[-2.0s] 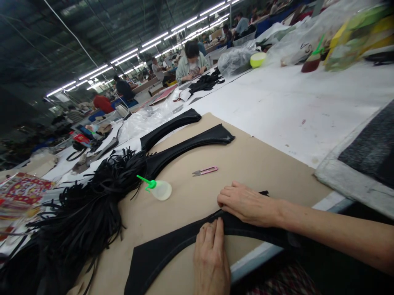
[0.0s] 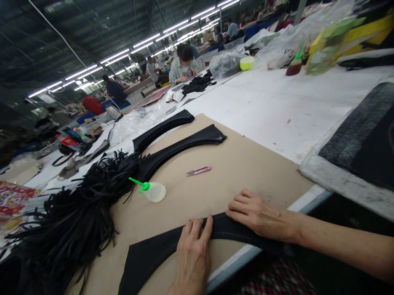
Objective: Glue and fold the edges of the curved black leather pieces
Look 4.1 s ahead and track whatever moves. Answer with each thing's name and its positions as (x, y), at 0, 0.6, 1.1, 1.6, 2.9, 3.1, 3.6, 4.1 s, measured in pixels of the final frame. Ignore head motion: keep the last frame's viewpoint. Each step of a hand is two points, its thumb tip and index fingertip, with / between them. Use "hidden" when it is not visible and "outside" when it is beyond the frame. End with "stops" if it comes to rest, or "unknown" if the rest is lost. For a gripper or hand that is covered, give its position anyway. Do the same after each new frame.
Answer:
curved black leather piece: (206, 228) (207, 228) (211, 229) (219, 231) (234, 228) (230, 228) (211, 231) (199, 237)
left hand: (200, 235)/(212, 216) (203, 235)/(216, 213) (208, 230)/(221, 216) (229, 224)/(241, 209) (238, 224)/(254, 206) (240, 225)/(255, 205) (229, 229)/(228, 211) (187, 247)/(185, 228)
right hand: (234, 215)/(229, 218) (239, 217)/(229, 217) (251, 213)/(242, 213) (252, 213)/(245, 211) (290, 211)/(264, 202) (293, 209)/(267, 204) (273, 219)/(250, 209) (273, 216)/(254, 213)

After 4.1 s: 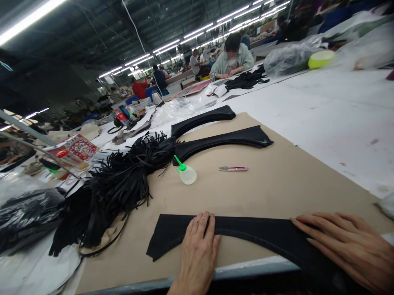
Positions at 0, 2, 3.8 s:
curved black leather piece: (237, 227) (209, 107) (227, 138)
left hand: (213, 232)/(215, 215) (157, 124)/(156, 121) outside

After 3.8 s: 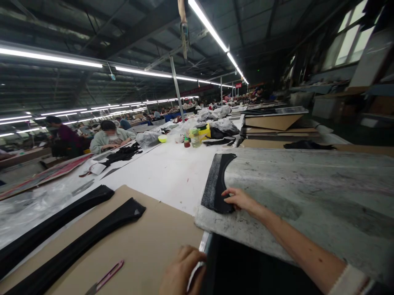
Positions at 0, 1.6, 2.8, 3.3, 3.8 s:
curved black leather piece with glued edge: (217, 179) (219, 174) hidden hidden (184, 228)
left hand: (210, 265)/(219, 260) (222, 208)/(220, 198) (217, 197)/(221, 192) (225, 207)/(222, 200) (118, 278)/(148, 286)
right hand: (226, 201)/(223, 196) (237, 211)/(225, 197) unknown

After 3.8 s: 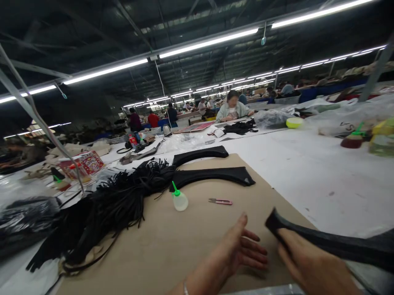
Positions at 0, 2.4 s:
curved black leather piece with glued edge: (336, 243) (206, 239)
left hand: (244, 214)/(258, 240) (199, 218)/(199, 222)
right hand: (279, 243)/(274, 243) (224, 199)/(222, 209)

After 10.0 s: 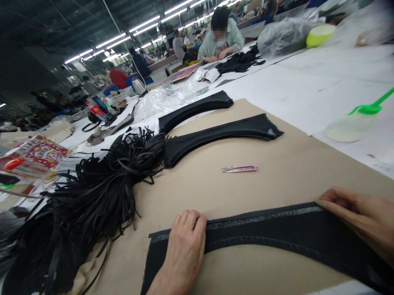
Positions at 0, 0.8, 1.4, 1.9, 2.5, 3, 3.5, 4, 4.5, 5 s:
curved black leather piece with glued edge: (249, 229) (257, 229) (259, 229) (255, 228) (258, 228) (245, 231) (233, 233) (227, 233) stops
thin black strip: (240, 216) (242, 215) (244, 215) (242, 215) (244, 214) (235, 218) (231, 219) (226, 219) stops
left hand: (199, 225)/(207, 225) (229, 224)/(236, 221) (229, 224)/(236, 219) (225, 230)/(236, 218) (224, 235)/(239, 216) (229, 236)/(240, 216) (222, 237)/(228, 220) (171, 234)/(177, 227) (175, 231)/(178, 231) (174, 230)/(177, 234)
right hand: (320, 201)/(323, 206) (323, 200)/(326, 208) (321, 200)/(326, 209) (324, 200)/(328, 209) (325, 199)/(333, 203) (290, 229)/(257, 219) unknown

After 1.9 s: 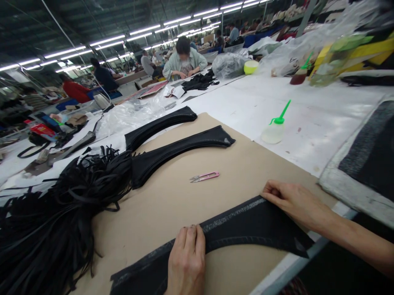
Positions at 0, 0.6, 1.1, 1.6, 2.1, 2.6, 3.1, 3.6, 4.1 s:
curved black leather piece with glued edge: (219, 231) (221, 230) (209, 238) (198, 243) (193, 244) stops
thin black strip: (208, 221) (209, 220) (200, 227) (196, 229) (192, 230) stops
left hand: (192, 242)/(202, 226) (192, 247)/(204, 223) (197, 247)/(205, 223) (188, 251)/(193, 231) (136, 265)/(143, 255) (142, 261)/(145, 260) (141, 259)/(143, 264) (140, 254)/(143, 260) (140, 253)/(144, 258)
right hand: (264, 192)/(268, 199) (264, 191)/(269, 193) (240, 225)/(215, 223) unknown

